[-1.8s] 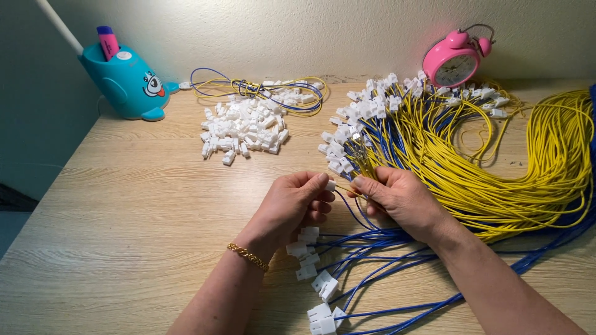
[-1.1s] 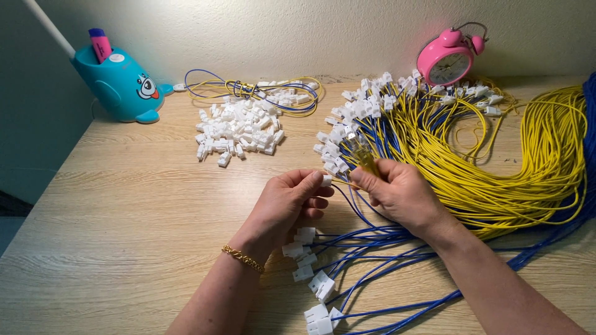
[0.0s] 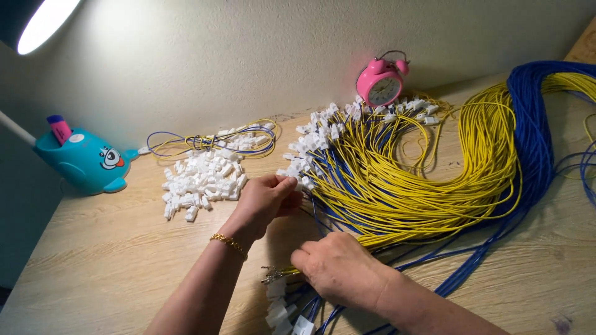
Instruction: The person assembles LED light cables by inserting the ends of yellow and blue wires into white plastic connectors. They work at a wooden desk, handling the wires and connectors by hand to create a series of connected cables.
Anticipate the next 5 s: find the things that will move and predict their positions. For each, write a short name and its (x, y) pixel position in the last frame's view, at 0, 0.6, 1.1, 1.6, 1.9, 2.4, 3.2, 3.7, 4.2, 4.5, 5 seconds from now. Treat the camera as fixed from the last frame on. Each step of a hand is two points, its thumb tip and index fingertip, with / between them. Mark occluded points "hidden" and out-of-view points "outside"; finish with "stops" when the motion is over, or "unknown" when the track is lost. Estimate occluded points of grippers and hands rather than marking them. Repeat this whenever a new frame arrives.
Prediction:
bunch of yellow wires with metal terminals: (291, 272) (289, 263) (293, 223) (296, 215) (297, 219) (303, 206) (307, 201) (309, 202) (311, 200) (312, 202) (308, 205)
white connector on blue wire: (284, 176) (294, 161) hidden hidden hidden hidden hidden hidden hidden hidden hidden
white connector on blue wire: hidden hidden hidden hidden hidden hidden (274, 324) (277, 321) (263, 230) (270, 224) (274, 224)
left hand: (295, 178)/(297, 189) (297, 163)/(303, 166) (265, 208)/(275, 207) (275, 212)/(281, 212) (280, 216)/(283, 217) (279, 216)/(283, 222) (278, 307)/(277, 290) (275, 334)/(275, 320) (259, 229)/(266, 221) (262, 218)/(273, 218) (264, 218)/(276, 218)
right hand: (308, 267)/(307, 266) (302, 270)/(306, 266) (289, 232)/(306, 252) (295, 216)/(300, 240) (290, 224)/(304, 243) (298, 215)/(304, 227) (298, 212)/(314, 228) (301, 214)/(316, 223) (302, 210)/(315, 224) (301, 218)/(311, 226) (300, 220)/(311, 229)

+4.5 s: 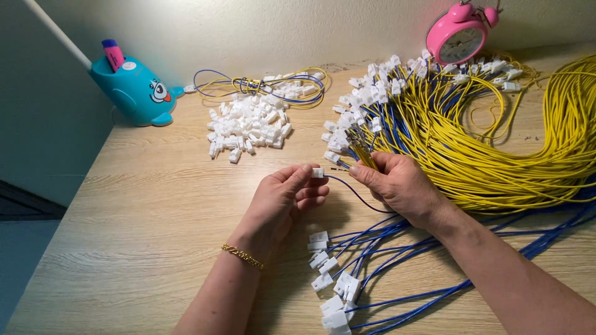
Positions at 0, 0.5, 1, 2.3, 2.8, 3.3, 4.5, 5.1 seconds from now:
bunch of yellow wires with metal terminals: (365, 156) (360, 159) (363, 160) (363, 164) (362, 166) (358, 162) (353, 168) (363, 161)
white connector on blue wire: (317, 173) (321, 174) (323, 176) (329, 178) (334, 182) (337, 182) (329, 159) (331, 156)
left hand: (310, 166)/(319, 168) (312, 166)/(323, 169) (314, 167)/(325, 170) (321, 170)/(330, 173) (328, 172)/(334, 177) (330, 172)/(336, 175) (326, 163)/(330, 163) (329, 172)/(333, 169)
right hand: (351, 171)/(360, 181) (349, 174)/(359, 185) (349, 174)/(358, 185) (351, 176)/(357, 186) (349, 179)/(355, 188) (346, 176)/(358, 195) (346, 178)/(357, 201) (353, 177)/(361, 186)

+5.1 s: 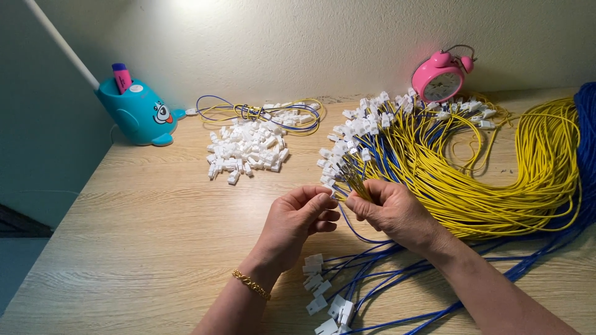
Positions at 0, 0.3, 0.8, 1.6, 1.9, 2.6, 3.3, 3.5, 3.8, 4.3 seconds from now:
white connector on blue wire: hidden hidden hidden hidden (329, 272) (318, 223) (313, 207) (316, 203) (320, 203) (322, 207)
left hand: (326, 196)/(330, 193) (328, 196)/(333, 203) (321, 243)/(319, 231) (348, 277)/(335, 275) (344, 278)/(331, 276) (333, 217)/(326, 218) (315, 210)/(323, 197) (312, 203)/(320, 195) (313, 198)/(325, 199) (315, 196)/(325, 207)
right hand: (348, 202)/(356, 210) (347, 206)/(352, 209) (345, 205)/(351, 214) (345, 205)/(352, 213) (345, 205)/(354, 213) (340, 201)/(345, 212) (336, 205)/(341, 215) (350, 199)/(354, 208) (348, 203)/(353, 209) (349, 205)/(352, 209)

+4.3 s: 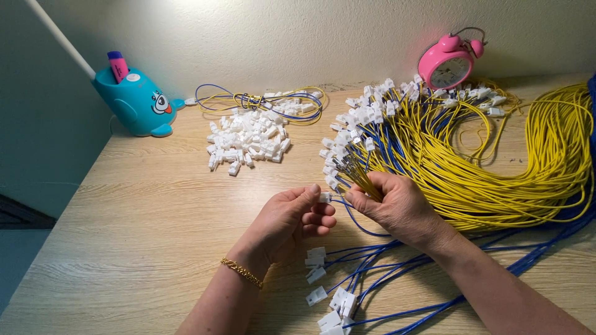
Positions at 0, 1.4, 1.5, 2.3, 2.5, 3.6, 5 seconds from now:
white connector on blue wire: (324, 198) (337, 198) (335, 194) hidden hidden (322, 200) (319, 200)
white connector on blue wire: hidden hidden hidden hidden hidden (322, 256) (315, 223)
left hand: (317, 186)/(327, 198) (333, 187)/(339, 198) (331, 185)/(337, 193) (331, 183)/(333, 173) (329, 183)/(330, 180) (321, 281)/(311, 263) (313, 221)/(320, 218)
right hand: (352, 196)/(355, 200) (350, 195)/(356, 203) (354, 187)/(358, 196) (346, 198)/(348, 208) (345, 195)/(348, 201) (344, 198)/(348, 211) (345, 200)/(348, 210)

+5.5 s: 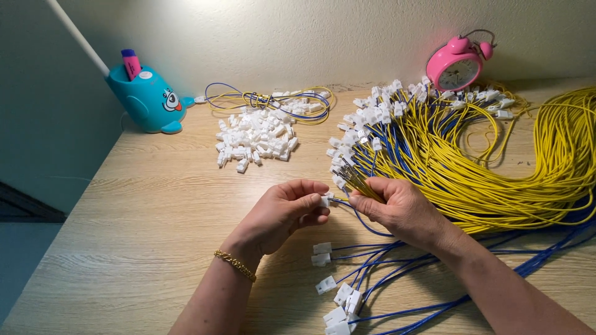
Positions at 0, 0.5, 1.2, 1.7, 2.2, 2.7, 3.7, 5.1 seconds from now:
white connector on blue wire: (324, 201) (327, 197) (325, 194) (327, 193) (334, 196) (337, 198) (340, 195) hidden
left hand: (321, 197)/(327, 190) (323, 193)/(324, 179) (328, 197)/(321, 170) (331, 198)/(323, 167) (339, 199)/(330, 168) (341, 201)/(334, 175) (335, 192)/(333, 175) (348, 191)/(347, 187)

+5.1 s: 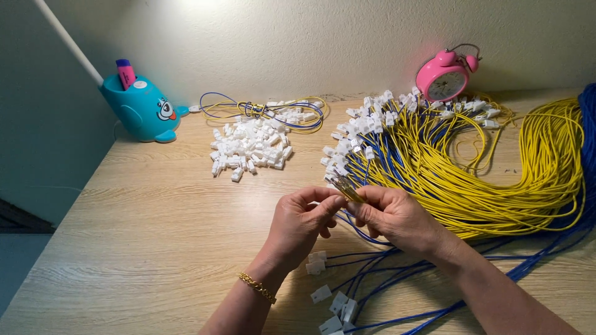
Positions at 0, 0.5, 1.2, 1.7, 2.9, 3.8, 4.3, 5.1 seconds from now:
bunch of yellow wires with metal terminals: (350, 193) (361, 193) (354, 201) (359, 187) (362, 196) (357, 191) (359, 188) (371, 187)
white connector on blue wire: (318, 257) (318, 257) (329, 267) (325, 216) (334, 209) (340, 207) (336, 204) (331, 208)
left hand: (342, 199)/(341, 195) (342, 204)/(340, 201) (326, 260)/(327, 260) (334, 215)/(332, 207) (330, 209)/(336, 201) (337, 208)/(339, 198) (334, 205)/(337, 196) (325, 185)/(329, 190)
right hand: (347, 205)/(348, 218) (346, 206)/(352, 212) (345, 217)/(352, 223) (348, 200)/(354, 215) (353, 211)/(358, 217) (351, 208)/(356, 220) (350, 200)/(352, 210) (353, 196)/(353, 199)

